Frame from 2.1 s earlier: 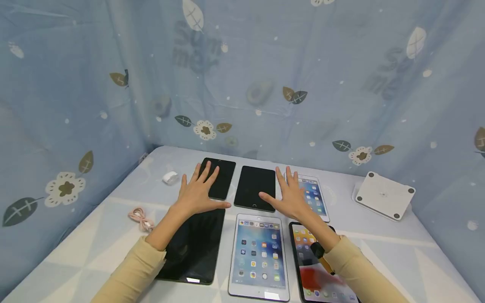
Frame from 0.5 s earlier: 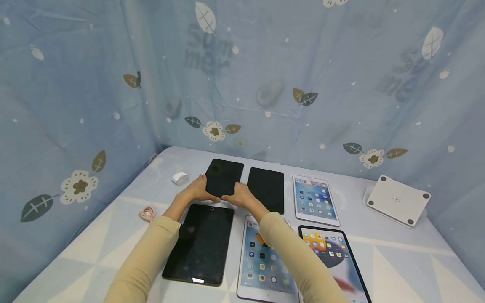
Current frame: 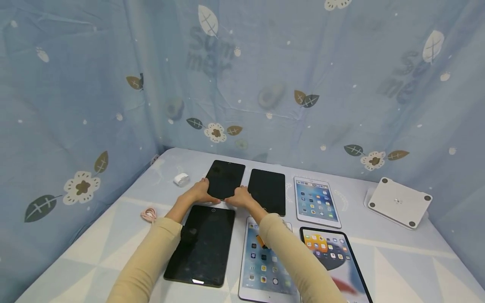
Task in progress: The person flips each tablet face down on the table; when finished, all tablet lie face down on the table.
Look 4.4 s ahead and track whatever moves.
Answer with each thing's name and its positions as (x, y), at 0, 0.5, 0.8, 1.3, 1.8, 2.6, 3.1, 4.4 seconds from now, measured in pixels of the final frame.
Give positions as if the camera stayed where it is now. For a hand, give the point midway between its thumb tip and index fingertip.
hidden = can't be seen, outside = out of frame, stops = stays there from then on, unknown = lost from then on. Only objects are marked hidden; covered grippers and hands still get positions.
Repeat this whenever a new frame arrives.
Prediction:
gray tablet with black screen: (224, 180) (225, 180) (225, 177) (225, 175) (225, 174) (230, 169) (230, 172) (221, 171)
left hand: (210, 190) (211, 191) (213, 189) (214, 189) (215, 187) (221, 185) (225, 183) (211, 168)
right hand: (227, 197) (231, 194) (232, 191) (236, 183) (234, 180) (235, 178) (231, 179) (218, 194)

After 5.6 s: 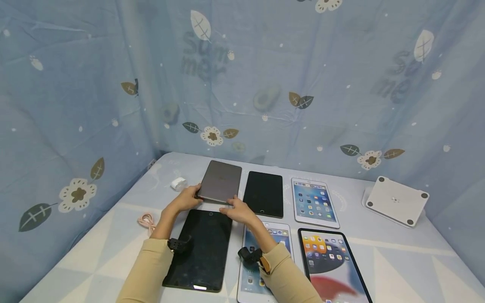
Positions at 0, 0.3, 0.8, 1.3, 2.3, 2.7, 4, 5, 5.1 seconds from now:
gray tablet with black screen: (263, 194) (263, 194) (263, 194) (264, 194) (264, 193) (265, 193) (276, 183) (263, 182) (263, 182)
left hand: (199, 192) (203, 194) (225, 192) (251, 201) (250, 205) (252, 205) (270, 202) (260, 179) (259, 179)
right hand: (222, 204) (222, 204) (247, 189) (277, 194) (278, 206) (280, 203) (288, 183) (262, 191) (259, 193)

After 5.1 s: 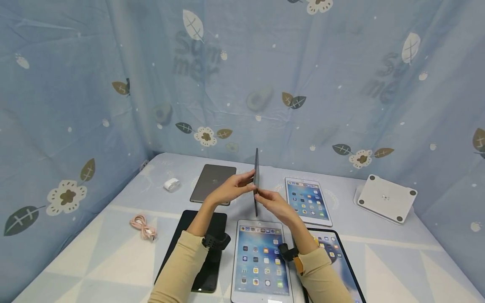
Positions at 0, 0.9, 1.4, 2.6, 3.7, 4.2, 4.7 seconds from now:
gray tablet with black screen: (257, 182) (249, 183) (259, 190) stops
left hand: (253, 178) (236, 187) (240, 202) (245, 207) (293, 220) stops
right hand: (254, 192) (253, 204) (265, 209) (267, 207) (320, 201) (321, 210) (321, 208)

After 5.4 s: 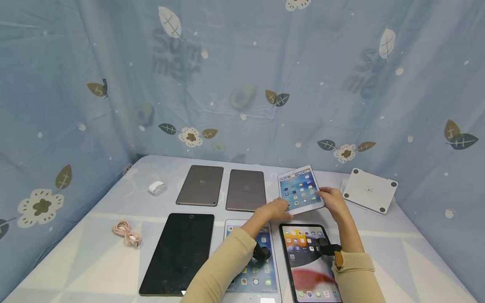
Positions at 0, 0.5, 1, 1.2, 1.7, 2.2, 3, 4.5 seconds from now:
gold tablet with white bezel: (300, 190) (309, 188) (300, 184) (297, 184) (293, 183) (285, 184) (283, 185) (297, 195)
left hand: (288, 214) (300, 214) (301, 198) (299, 193) (294, 182) (284, 184) (278, 190) (283, 216)
right hand: (317, 191) (324, 184) (309, 180) (302, 188) (295, 197) (288, 204) (285, 208) (307, 220)

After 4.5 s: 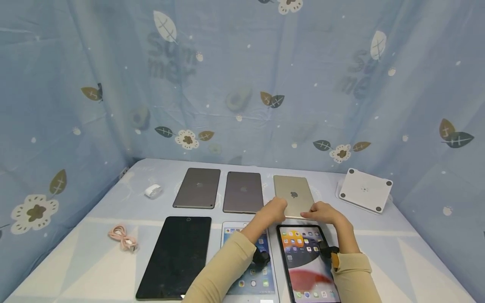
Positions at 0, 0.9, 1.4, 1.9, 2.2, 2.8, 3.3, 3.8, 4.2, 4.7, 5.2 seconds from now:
large gray tablet with black screen: (176, 256) (176, 256) (176, 256) (176, 256) (177, 256) (178, 256) (178, 253) (179, 250) (189, 247) (198, 245) (204, 244)
left hand: (280, 217) (241, 201) (196, 201) (175, 218) (171, 223) (174, 230) (175, 229) (176, 233) (187, 233) (201, 228) (207, 226)
right hand: (304, 221) (287, 201) (241, 200) (202, 211) (200, 218) (202, 230) (203, 217) (205, 209) (211, 202) (216, 198) (216, 197)

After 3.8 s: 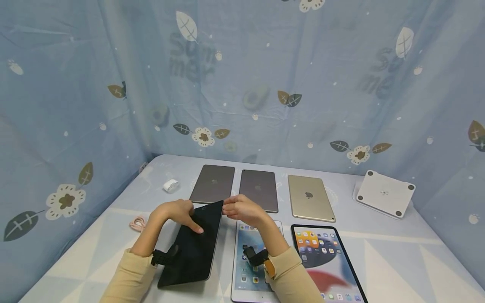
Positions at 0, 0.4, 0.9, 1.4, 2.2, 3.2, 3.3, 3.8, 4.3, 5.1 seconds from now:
large gray tablet with black screen: (196, 244) (206, 241) (214, 240) (220, 239) (206, 236) (195, 237) (193, 237) (193, 238) (196, 241) (197, 244)
left hand: (193, 227) (204, 228) (217, 223) (223, 222) (208, 203) (191, 200) (189, 201) (183, 207) (183, 216) (190, 220)
right hand: (221, 206) (228, 199) (232, 195) (233, 194) (209, 206) (207, 226) (207, 226) (209, 227) (218, 236) (217, 238)

